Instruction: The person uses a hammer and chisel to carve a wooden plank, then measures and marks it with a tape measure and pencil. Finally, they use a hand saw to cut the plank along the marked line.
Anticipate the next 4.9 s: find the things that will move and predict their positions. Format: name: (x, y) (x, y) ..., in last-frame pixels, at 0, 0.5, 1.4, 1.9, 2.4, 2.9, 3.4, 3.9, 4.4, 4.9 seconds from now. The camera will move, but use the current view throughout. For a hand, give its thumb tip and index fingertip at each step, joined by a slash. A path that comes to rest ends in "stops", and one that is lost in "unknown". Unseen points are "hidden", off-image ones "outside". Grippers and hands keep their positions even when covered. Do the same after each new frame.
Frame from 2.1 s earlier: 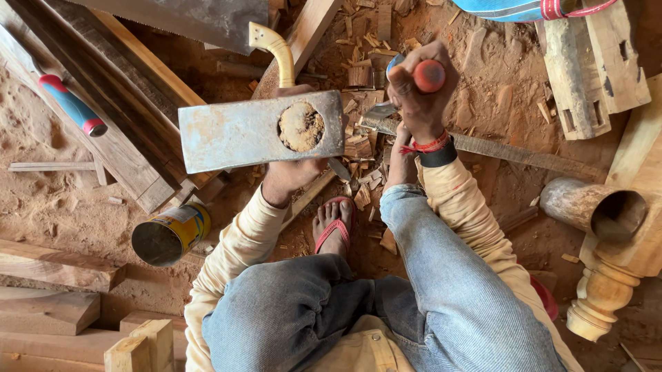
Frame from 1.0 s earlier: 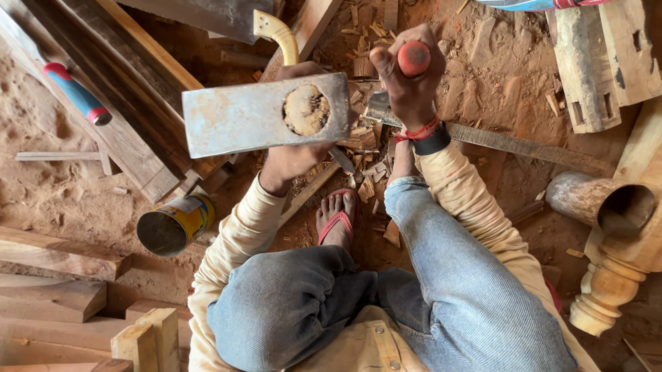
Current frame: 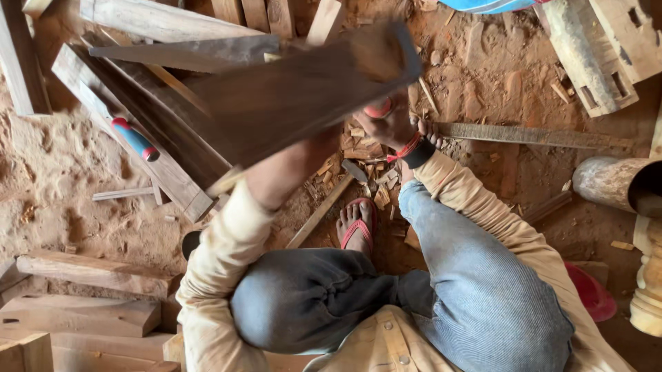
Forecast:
adze hammer with wooden handle: (305, 93) (311, 112) (225, 157) (311, 99) (337, 123) (255, 152) (251, 128) stops
orange-handled chisel: (378, 109) (388, 104) (407, 95) (381, 119) (410, 91) (435, 65) (433, 80) (427, 94) (432, 82) (417, 86)
left hand: (337, 113)/(333, 106) (337, 123)/(338, 110) (310, 193)/(255, 101) (334, 138)/(331, 117) (338, 138)/(337, 117) (322, 139)/(303, 107) (274, 125)/(308, 105) (307, 141)/(301, 108) (315, 125)/(305, 107) (317, 129)/(314, 113)
right hand: (355, 111)/(356, 98) (357, 106)/(358, 90) (381, 97)/(381, 87) (358, 115)/(355, 101) (351, 97)/(360, 100) (491, 10)/(479, 27) (457, 37)/(450, 50) (394, 89)/(406, 94) (397, 75)/(411, 83) (382, 81)/(400, 89)

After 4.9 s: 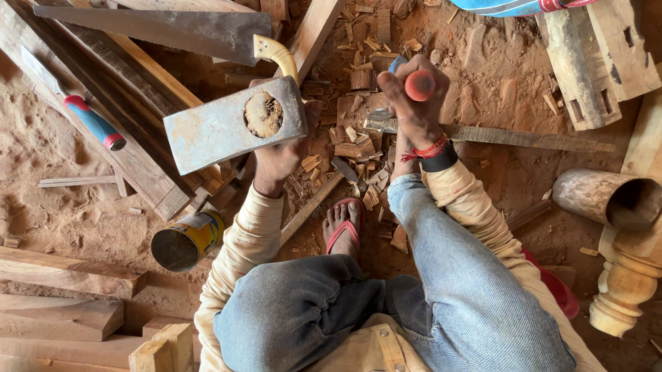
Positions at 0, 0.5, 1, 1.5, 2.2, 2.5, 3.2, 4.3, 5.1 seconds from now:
adze hammer with wooden handle: (237, 124) (249, 123) (348, 81) (350, 83) (315, 96) (255, 127) (257, 127) (253, 135) (264, 136)
orange-handled chisel: (419, 87) (397, 83) hidden hidden hidden (423, 76) (437, 79) stops
wooden plank with tenon ends: (488, 135) (488, 135) (488, 135) (488, 135) (488, 135) (488, 135) (471, 136) (463, 122) (469, 132)
left hand: (311, 125)/(308, 107) (323, 128)/(297, 84) (350, 105)/(342, 90) (337, 115)/(332, 104) (344, 132)/(338, 116) (268, 94)/(292, 93) (326, 106)/(313, 94) (325, 123)/(323, 116) (335, 111)/(324, 105)
right hand: (386, 80)/(401, 89) (365, 78)/(381, 87) (362, 104)/(366, 90) (357, 103)/(360, 82) (361, 92)/(365, 82) (446, 33)/(445, 47) (465, 142)/(454, 121) (464, 150)/(455, 98) (469, 139)/(460, 118)

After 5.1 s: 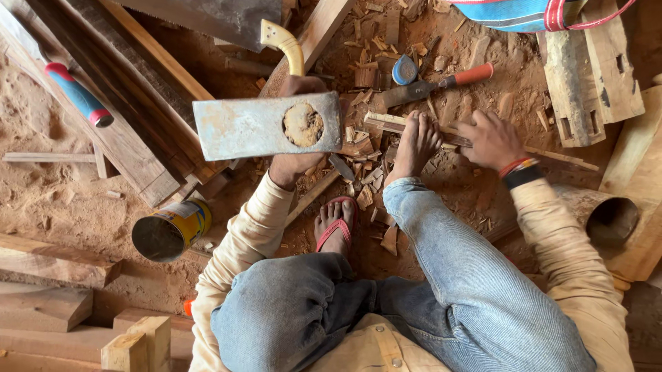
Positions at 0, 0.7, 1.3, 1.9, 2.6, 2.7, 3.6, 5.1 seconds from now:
adze hammer with wooden handle: (268, 126) (278, 131) (286, 117) (296, 133) (355, 84) (355, 79) (346, 85) (346, 104)
wooden plank with tenon ends: (471, 141) (487, 143) stops
left hand: (343, 107)/(333, 100) (353, 123)/(343, 101) (362, 149)/(320, 56) (391, 168)/(366, 90) (401, 120)/(388, 83) (407, 127)/(390, 79) (399, 132)/(387, 84) (405, 131)/(383, 94)
right hand: (463, 146)/(456, 125) (454, 76)/(463, 70) (417, 67)/(423, 64) (361, 110)/(374, 105) (354, 100)/(364, 95) (358, 104)/(368, 99) (360, 108)/(366, 101) (368, 109)/(370, 99)

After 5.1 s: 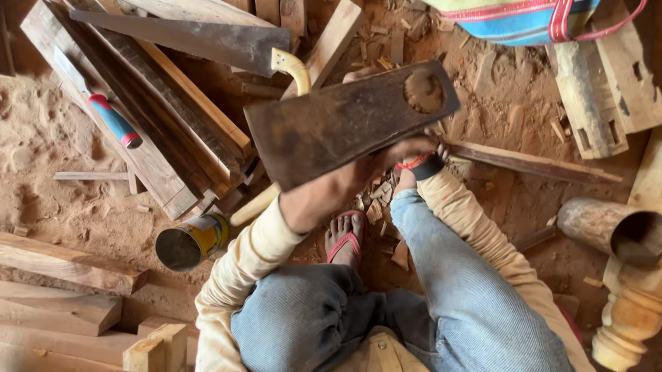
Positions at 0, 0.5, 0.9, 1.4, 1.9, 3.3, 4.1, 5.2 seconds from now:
adze hammer with wooden handle: (346, 122) (358, 120) (365, 118) (325, 104) (336, 119) (350, 145) (346, 129) (367, 132)
left hand: (403, 147)/(382, 112) (397, 135)/(392, 100) (404, 156)/(392, 123) (378, 145)/(362, 111) (399, 163)/(391, 120) (378, 179)/(360, 137) (397, 159)/(369, 121) (409, 166)/(386, 123)
right hand: (376, 125)/(378, 116) (379, 128)/(379, 118) (373, 124)/(372, 113) (373, 136)/(389, 117) (393, 109)/(406, 108) (373, 134)/(387, 125) (369, 128)/(381, 121) (374, 139)/(386, 132)

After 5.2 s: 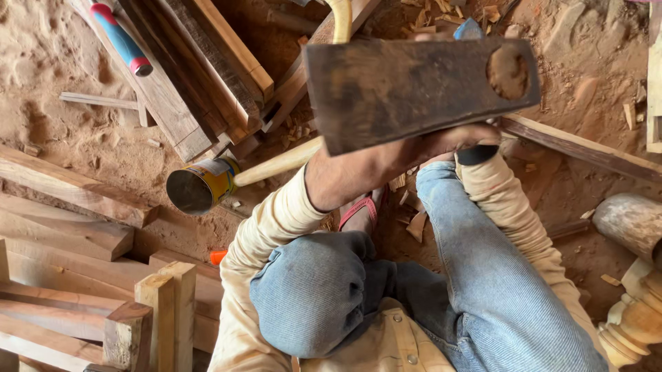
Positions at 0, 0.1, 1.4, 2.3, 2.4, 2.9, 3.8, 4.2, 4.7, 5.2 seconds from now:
adze hammer with wooden handle: (419, 91) (425, 89) (411, 76) (412, 72) (397, 74) (251, 70) (246, 65) (281, 47) (382, 8) (361, 113)
orange-handled chisel: hidden hidden hidden hidden hidden (468, 42) (522, 78) stops
wooden plank with tenon ends: (543, 134) (543, 134) (543, 134) (543, 134) (543, 134) (543, 134) (541, 135) (536, 116) (539, 113) (524, 132)
left hand: (462, 140)/(446, 83) (464, 141)/(453, 87) (443, 131)/(434, 83) (449, 117)/(431, 78) (444, 134)/(435, 80) (329, 99)/(313, 62) (350, 101)/(329, 69) (353, 83)/(349, 76) (375, 121)/(366, 99) (352, 163)/(343, 155)
right hand: (414, 98)/(430, 90) (412, 98)/(428, 91) (406, 90)/(420, 84) (413, 87)/(425, 83) (421, 77)/(434, 73) (448, 46)/(462, 43) (527, 147)/(557, 118) (547, 114)/(568, 108) (501, 133)/(522, 81) (503, 142)/(497, 97)

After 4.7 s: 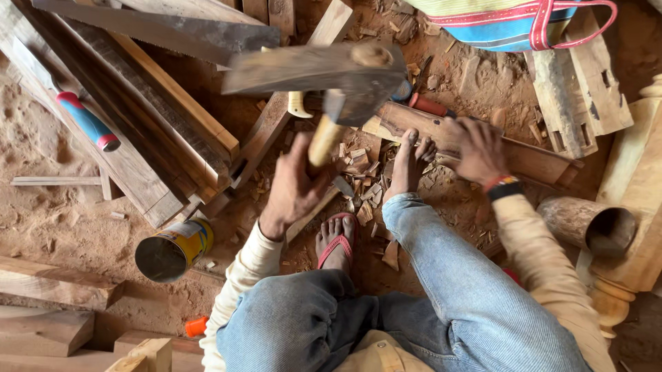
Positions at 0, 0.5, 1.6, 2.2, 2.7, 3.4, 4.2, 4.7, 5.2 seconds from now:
adze hammer with wooden handle: (326, 74) (322, 161) (309, 165) stops
wooden plank with tenon ends: (471, 142) (463, 159) stops
blue and white tape measure: (401, 91) (401, 91) (471, 124) (458, 183) (434, 177) (372, 192) (371, 191) (357, 193) (355, 196)
marking pencil: hidden hidden hidden hidden hidden (318, 195) (371, 106) (364, 122) (335, 155)
left hand: (335, 166)/(324, 148) (321, 207)/(311, 201) (341, 222)/(337, 209) (335, 223)/(330, 212) (259, 289)/(246, 293) (325, 211)/(319, 202) (375, 119)/(372, 116) (373, 120)/(373, 115) (355, 143)/(353, 143)
right hand: (446, 162)/(452, 118) (449, 169)/(435, 133) (412, 131)/(412, 131) (454, 166)/(450, 166) (440, 170)/(437, 162) (366, 192)/(366, 175) (360, 173)/(352, 182) (355, 177)/(353, 189) (354, 180)/(355, 188)

